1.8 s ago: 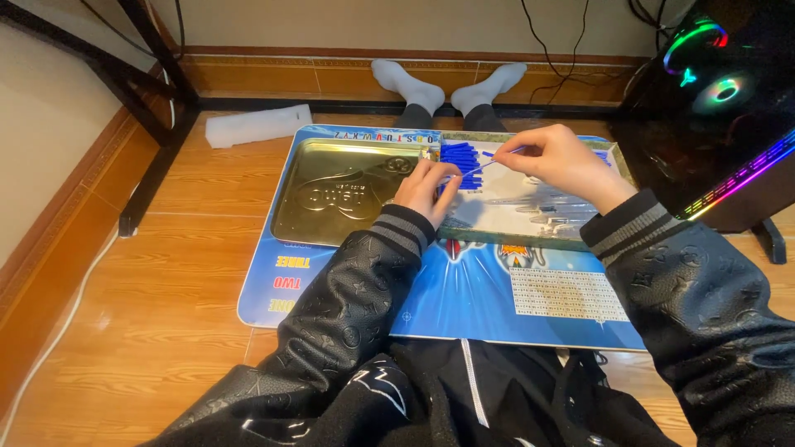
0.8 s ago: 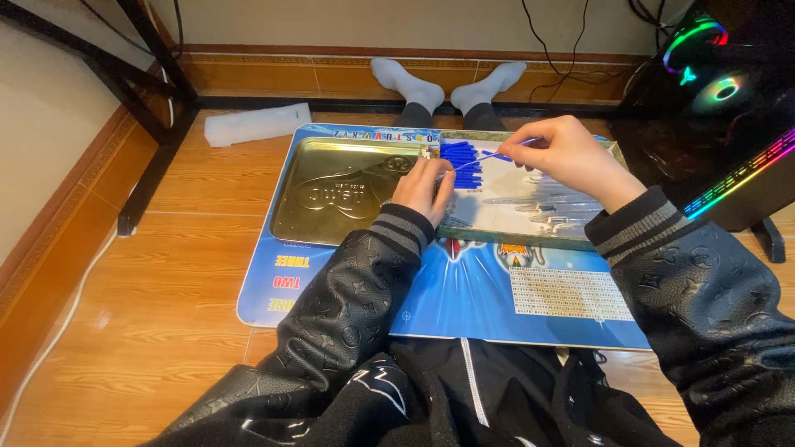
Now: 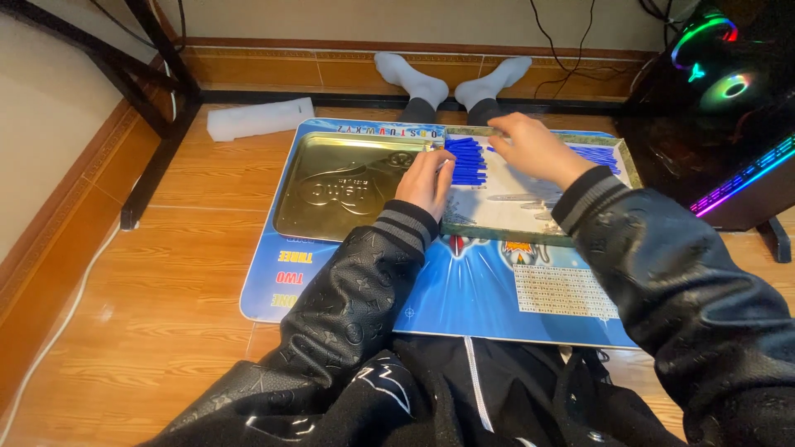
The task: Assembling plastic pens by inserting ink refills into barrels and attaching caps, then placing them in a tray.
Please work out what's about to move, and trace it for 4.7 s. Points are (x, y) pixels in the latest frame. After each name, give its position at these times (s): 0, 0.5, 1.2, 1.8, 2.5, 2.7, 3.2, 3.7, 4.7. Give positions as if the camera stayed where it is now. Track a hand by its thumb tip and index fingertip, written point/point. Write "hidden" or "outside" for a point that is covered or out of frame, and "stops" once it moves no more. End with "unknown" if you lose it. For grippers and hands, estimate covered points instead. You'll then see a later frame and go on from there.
clear pen barrel with white clip: (440, 169) (440, 171) (444, 178) (440, 180) (435, 180) (435, 179) (435, 178) (440, 172) (362, 109)
blue plastic pen cap: (492, 149) (492, 151) (479, 148) (468, 165) (473, 144) (468, 149) (471, 147) (461, 162) (363, 94)
left hand: (452, 164)/(452, 154) (454, 165)/(453, 158) (457, 174)/(458, 165) (463, 173)/(464, 162) (459, 166)/(458, 156) (456, 164)/(456, 155) (457, 165)/(456, 157) (458, 171)/(453, 162) (367, 117)/(359, 106)
right hand: (493, 141)/(490, 124) (498, 156)/(500, 162) (493, 158)/(480, 147) (475, 169)/(469, 162) (476, 145)/(474, 137) (471, 150)/(471, 141) (471, 145)/(483, 143) (465, 161)/(461, 163) (564, 152)/(559, 131)

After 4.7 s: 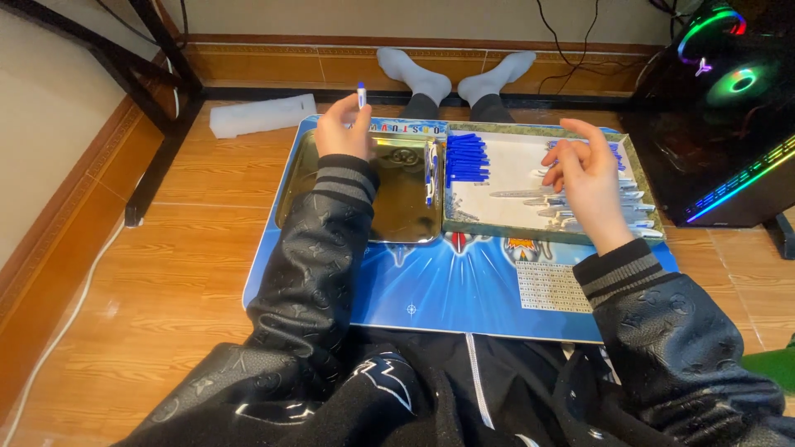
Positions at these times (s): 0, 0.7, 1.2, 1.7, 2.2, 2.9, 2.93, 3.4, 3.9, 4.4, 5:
clear pen barrel with white clip: (361, 102) (384, 149) (414, 151) (423, 156) (426, 157) (433, 161) (433, 161) hidden hidden hidden hidden
clear pen barrel with white clip: hidden hidden hidden hidden (560, 210) (562, 199) (562, 197) (499, 141) (462, 154) (453, 170) (453, 171)
left hand: (367, 110)/(359, 99) (377, 156)/(378, 158) (417, 163)/(416, 171) (426, 161)/(422, 166) (429, 159)/(424, 160) (425, 146)/(431, 137) (427, 145)/(433, 137) (498, 165)/(498, 140) (468, 163)/(467, 147) (461, 170)/(473, 154) (471, 168)/(468, 158)
right hand: (566, 144)/(561, 123) (557, 151)/(553, 124) (558, 162)/(541, 154) (553, 205)/(548, 201) (562, 218)/(565, 205) (568, 205)/(571, 199) (569, 201)/(572, 196) (530, 127)/(523, 120) (478, 190)/(483, 185) (478, 171)/(484, 164) (476, 157)/(477, 148)

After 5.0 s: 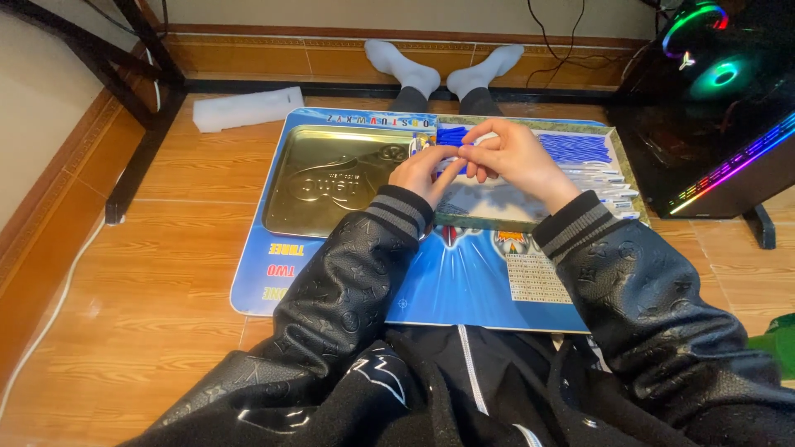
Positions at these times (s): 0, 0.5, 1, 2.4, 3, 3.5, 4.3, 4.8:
thin blue ink refill: hidden hidden hidden (491, 141) (461, 150) hidden hidden hidden
blue plastic pen cap: hidden hidden hidden hidden hidden (467, 159) (457, 141) (467, 149)
left hand: (461, 162)/(458, 152) (446, 147)/(448, 141) (449, 149)/(448, 145) (457, 156)/(454, 150) stops
right hand: (466, 151)/(466, 142) (546, 132)/(553, 129) (576, 151)/(577, 147) (514, 132)/(505, 131) (475, 157)/(468, 130) (472, 171)/(473, 165) (470, 149)/(456, 138) (469, 157)/(461, 147)

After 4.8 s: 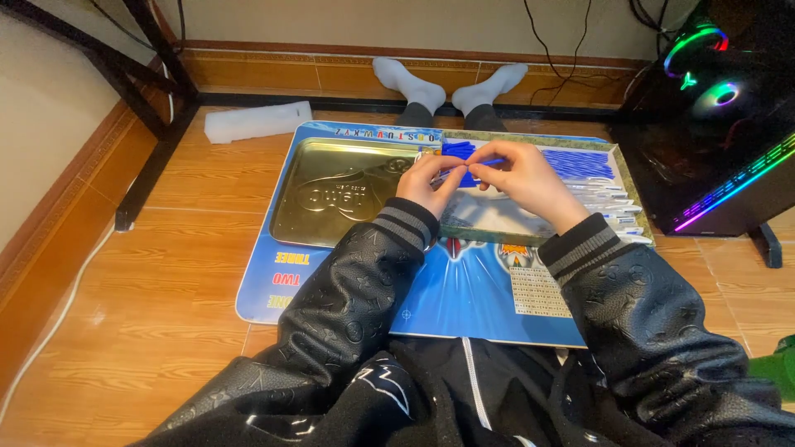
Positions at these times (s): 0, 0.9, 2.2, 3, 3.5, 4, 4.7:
clear pen barrel with white clip: (442, 176) (444, 174) (381, 137) (393, 161) (413, 165) (418, 168) hidden
blue plastic pen cap: (473, 163) (469, 163) (385, 126) hidden hidden hidden hidden
clear pen barrel with white clip: hidden hidden hidden hidden (569, 195) (569, 194) (476, 148)
left hand: (460, 169)/(464, 160) (464, 170)/(462, 160) (398, 127)/(390, 125) (393, 181)/(390, 176) (410, 183)/(411, 181) (418, 173)/(412, 180) (460, 161)/(456, 152)
right hand: (475, 170)/(468, 161) (478, 156)/(487, 148) (485, 161)/(473, 153) (535, 177)/(534, 172) (573, 201)/(574, 194) (578, 197)/(576, 196) (505, 142)/(504, 132)

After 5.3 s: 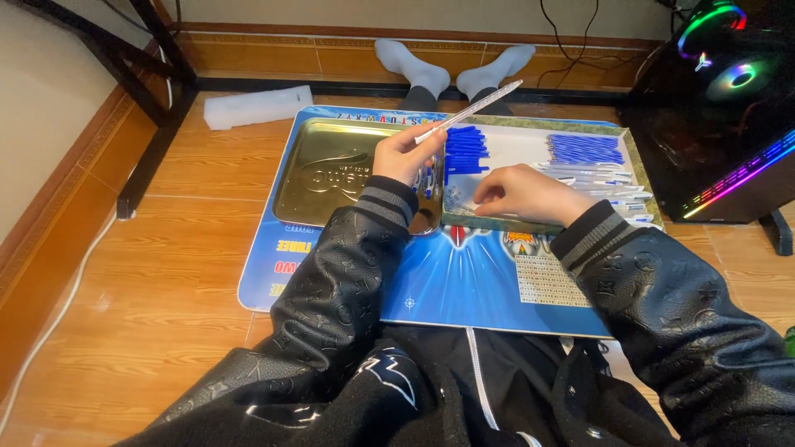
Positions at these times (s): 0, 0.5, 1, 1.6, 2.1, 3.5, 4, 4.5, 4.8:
clear pen barrel with white clip: (468, 112) (417, 126) (445, 140) (450, 170) (445, 168) (444, 166) (435, 159) (440, 166) (443, 169)
left hand: (444, 134)/(440, 126) (415, 114)/(418, 116) (455, 142)/(460, 117) (470, 169)/(471, 160) (471, 161)/(474, 152) (466, 164)/(468, 160) (458, 149)/(457, 144) (464, 156)/(466, 151) (466, 162)/(468, 156)
right hand: (480, 213)/(479, 204) (479, 217)/(478, 212) (483, 189)/(480, 184) (488, 162)/(481, 155) (481, 162)/(475, 150) (597, 153)/(598, 155) (522, 158)/(515, 155) (530, 147)/(521, 143) (526, 147)/(518, 142)

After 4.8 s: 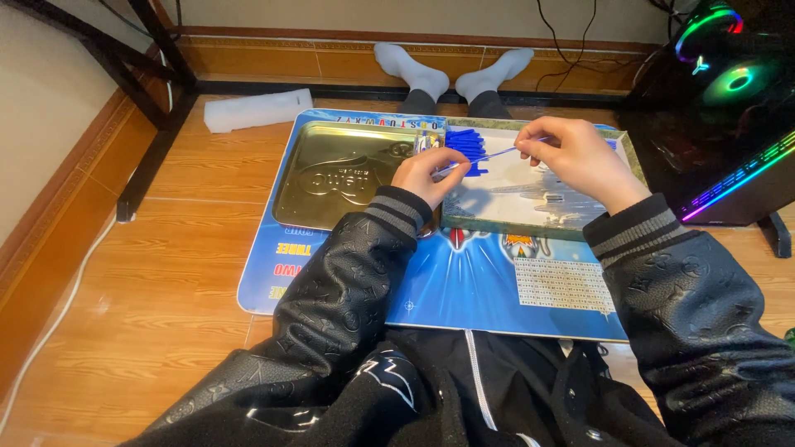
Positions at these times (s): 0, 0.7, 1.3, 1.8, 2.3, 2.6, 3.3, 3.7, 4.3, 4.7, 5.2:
clear pen barrel with white clip: (443, 171) (440, 165) (439, 164) (431, 160) (434, 165) (435, 164) (437, 164) (436, 163) (438, 164) (446, 162) (439, 164)
blue plastic pen cap: hidden hidden (482, 153) (469, 133) (470, 137) (471, 137) (472, 135) (473, 132) (471, 137) (468, 150) (461, 148)
left hand: (466, 165)/(468, 158) (464, 159)/(462, 155) (459, 159)/(459, 149) (455, 150)/(454, 139) (460, 152)/(460, 143) (459, 154)/(460, 143) (459, 153)/(460, 143) (460, 154)/(461, 142) (460, 152)/(462, 143) (464, 158)/(466, 147) (461, 157)/(460, 153)
right hand: (526, 150)/(518, 145) (485, 170)/(482, 157) (492, 157)/(489, 150) (488, 138)/(482, 128) (486, 141)/(480, 131) (485, 140)/(479, 128) (484, 138)/(478, 130) (485, 139)/(479, 122) (481, 142)/(478, 133) (470, 152)/(466, 147) (473, 149)/(465, 151)

